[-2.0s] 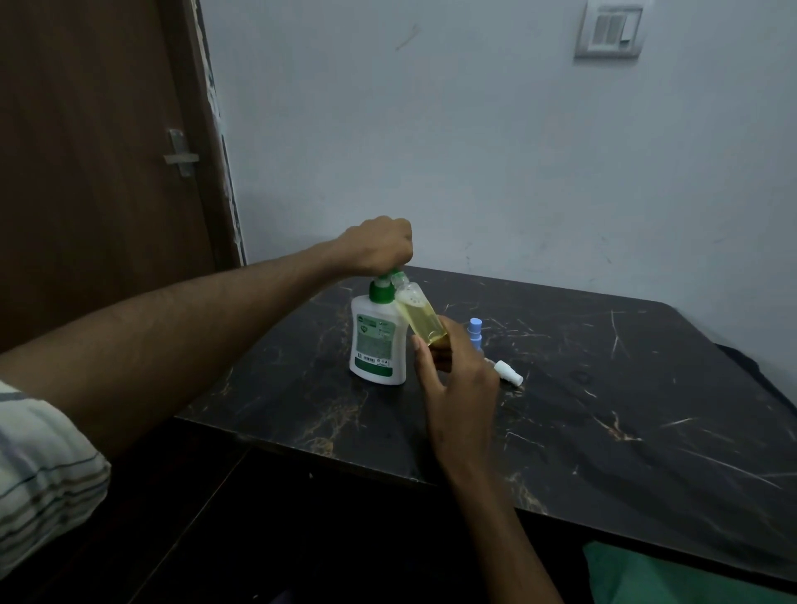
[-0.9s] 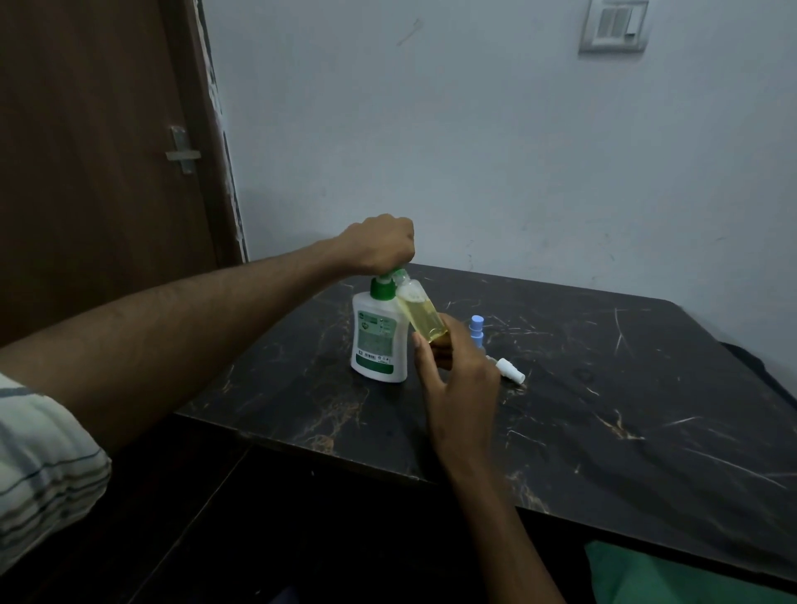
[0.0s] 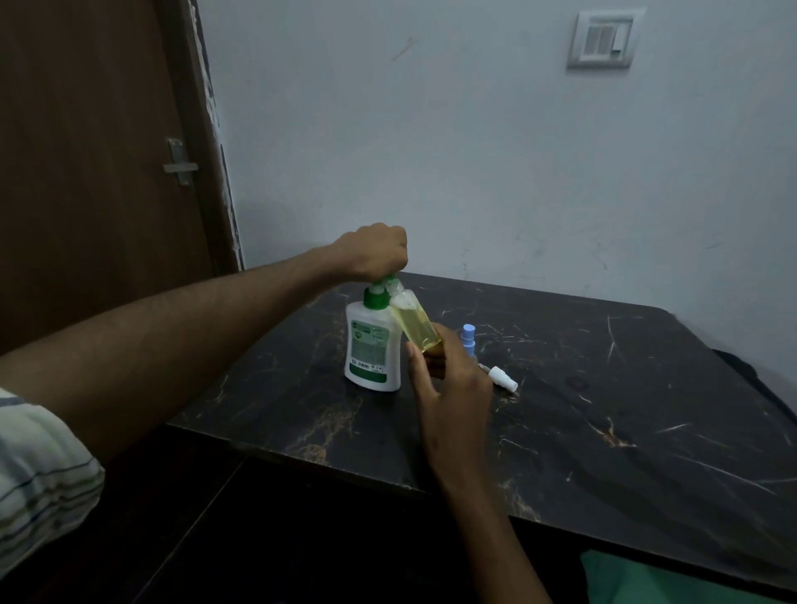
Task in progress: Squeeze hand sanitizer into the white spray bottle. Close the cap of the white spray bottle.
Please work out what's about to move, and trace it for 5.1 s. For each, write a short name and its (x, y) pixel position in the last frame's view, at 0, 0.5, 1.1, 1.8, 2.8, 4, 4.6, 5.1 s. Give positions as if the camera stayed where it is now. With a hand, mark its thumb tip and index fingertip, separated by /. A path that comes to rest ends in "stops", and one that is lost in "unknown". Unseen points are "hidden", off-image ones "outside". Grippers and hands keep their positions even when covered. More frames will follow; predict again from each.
small spray bottle with yellow liquid: (413, 320) (415, 321) (416, 320) (421, 318) (444, 309) (453, 416) (475, 410) (474, 409)
white spray cap with tube: (502, 379) (502, 379) (502, 379) (502, 379) (502, 379) (501, 377) (596, 372) (572, 361)
left hand: (396, 260)/(394, 264) (397, 264)/(395, 267) (397, 261)/(394, 262) (388, 253)/(387, 257) (407, 252)/(391, 254) (465, 417)/(461, 395) (486, 416)/(483, 391) (486, 419)/(483, 392)
right hand: (411, 346)/(421, 327) (413, 345)/(421, 327) (414, 346)/(424, 328) (423, 342)/(430, 328) (449, 333)/(438, 332) (505, 382)/(515, 384) (597, 385)/(604, 380) (577, 375)/(567, 352)

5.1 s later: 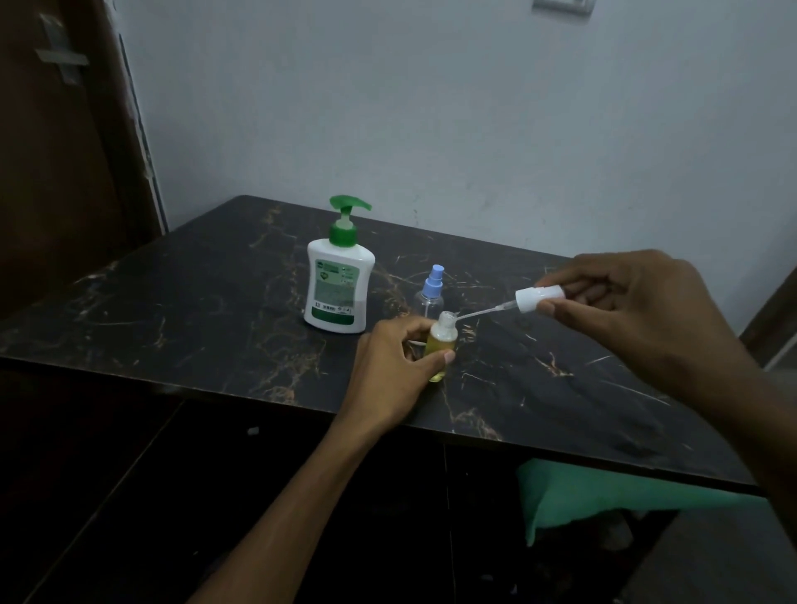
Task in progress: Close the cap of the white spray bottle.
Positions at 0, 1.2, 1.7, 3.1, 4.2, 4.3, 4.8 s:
small spray bottle with yellow liquid: (440, 346) (436, 342) (431, 345) (443, 349) (489, 313) (488, 309) (489, 296)
white spray cap with tube: (537, 298) (449, 309) (452, 309) (453, 307) (490, 280) stops
left hand: (452, 355)/(448, 330) (451, 354)/(451, 327) (452, 353)/(451, 329) (449, 353)/(449, 328) (433, 344)/(426, 319) (430, 343)/(425, 320) (419, 363)/(416, 333)
right hand: (545, 309)/(537, 287) (456, 308)/(457, 306) (429, 306)/(449, 306) (425, 311)/(464, 305) (477, 311)/(485, 298) (473, 313)/(484, 297) (412, 290)/(424, 251)

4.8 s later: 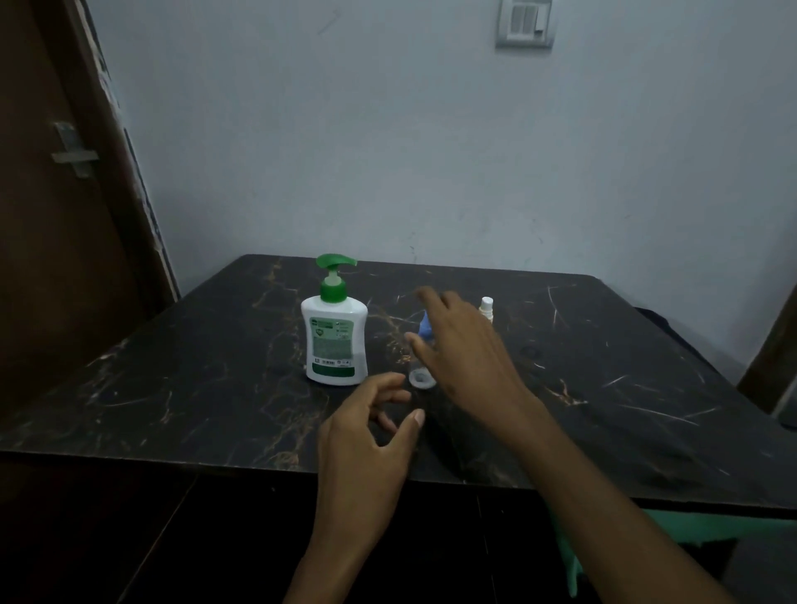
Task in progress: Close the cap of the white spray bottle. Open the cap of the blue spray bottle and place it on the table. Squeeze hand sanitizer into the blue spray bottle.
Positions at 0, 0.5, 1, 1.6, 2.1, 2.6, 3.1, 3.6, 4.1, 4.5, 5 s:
small clear spray bottle: (422, 366) (416, 397) (429, 406) (434, 410) (432, 406) (433, 407) (431, 405) (429, 402) (393, 333) (397, 315) (385, 303)
blue spray cap with tube: (426, 325) (447, 357) (438, 367) (447, 362) (466, 328) (462, 374) (454, 360) (461, 368) stops
left hand: (421, 412)/(413, 382) (443, 404)/(432, 370) (444, 405)/(436, 381) (444, 406)/(440, 381) (445, 406)/(439, 382) (445, 408)/(442, 386) (445, 407)/(442, 387) (440, 405)/(437, 379) (324, 190)/(333, 197) (331, 231)/(331, 232) (334, 235)/(331, 241)
right hand: (408, 335)/(416, 295) (416, 364)/(448, 368) (428, 358)/(432, 356) (470, 366)/(451, 384) (470, 341)/(452, 337) (457, 372)/(469, 376) (456, 367)/(461, 374) (433, 437)/(423, 375) (381, 352)/(394, 311) (387, 339)/(404, 312) (376, 322)/(389, 298)

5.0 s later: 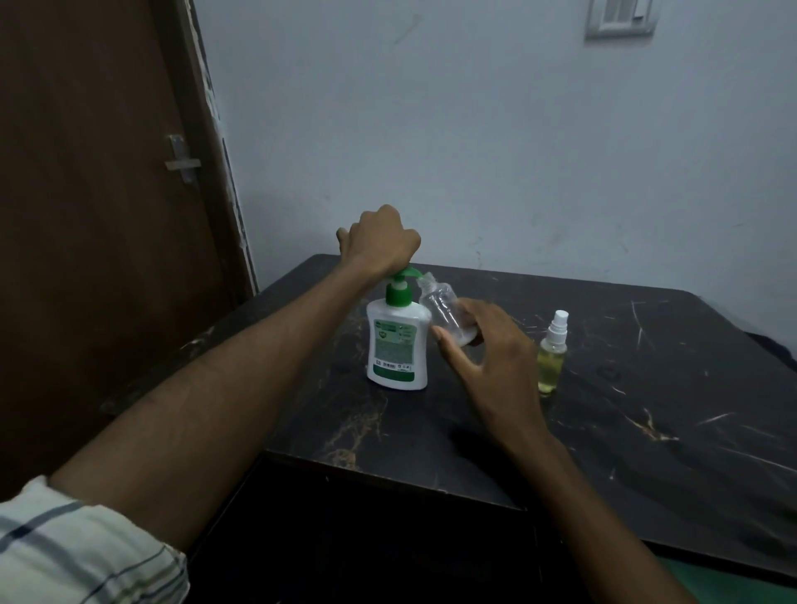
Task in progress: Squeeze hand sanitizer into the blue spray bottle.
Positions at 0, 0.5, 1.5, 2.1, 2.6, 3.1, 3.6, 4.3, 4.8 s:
left hand: (401, 239)/(397, 244) (404, 233)/(397, 237) (419, 242)/(412, 240) (416, 237)/(410, 238) (415, 243)/(409, 246) (418, 241)/(412, 241) stops
right hand: (438, 328)/(452, 304) (438, 339)/(462, 300) (446, 341)/(474, 301) (446, 342)/(466, 311) (445, 343)/(467, 311) (450, 347)/(471, 309) (447, 344)/(467, 314) (445, 343)/(463, 317) (446, 342)/(464, 319)

